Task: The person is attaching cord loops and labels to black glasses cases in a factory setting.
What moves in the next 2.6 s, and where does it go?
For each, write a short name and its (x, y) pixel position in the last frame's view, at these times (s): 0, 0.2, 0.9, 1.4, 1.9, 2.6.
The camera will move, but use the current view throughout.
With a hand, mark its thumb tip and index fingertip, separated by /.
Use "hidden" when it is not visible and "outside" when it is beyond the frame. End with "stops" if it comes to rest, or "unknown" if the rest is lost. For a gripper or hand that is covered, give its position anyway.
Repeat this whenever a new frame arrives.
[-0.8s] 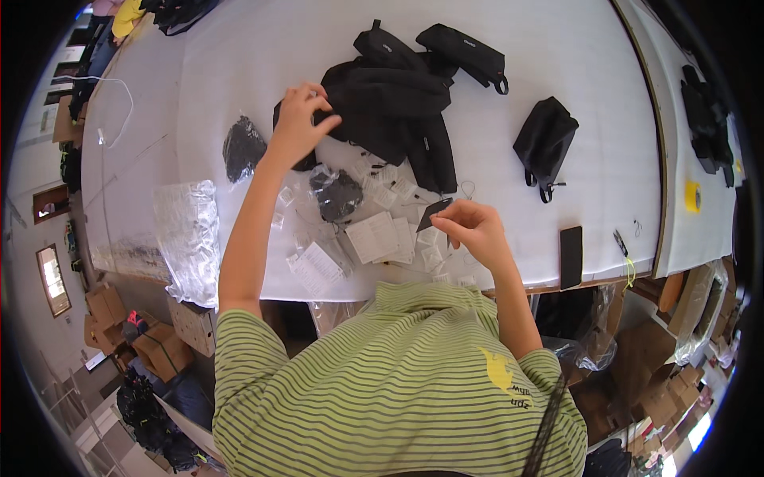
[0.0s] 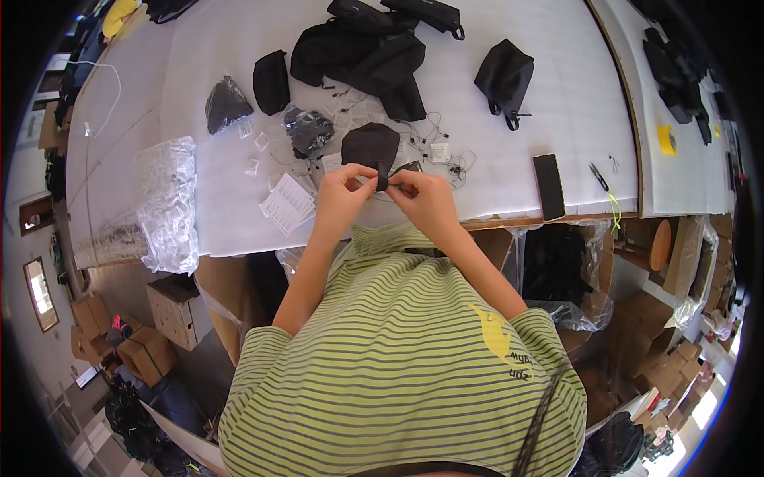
black fabric glasses case: (370, 149) (371, 154) (370, 158) (375, 154) (433, 239) (463, 207)
dark hang tag with cord loop: (408, 171) (409, 167) (411, 152) (419, 152) (433, 178) (533, 152)
left hand: (376, 180)/(376, 177) (365, 168)/(362, 166) (401, 185)/(399, 181) (405, 180)/(402, 172) (429, 229)/(449, 222) (442, 219)/(442, 204)
right hand: (390, 189)/(393, 185) (401, 179)/(405, 174) (414, 176)/(417, 168) (416, 181)/(421, 174) (494, 170)/(489, 165) (601, 178)/(597, 174)

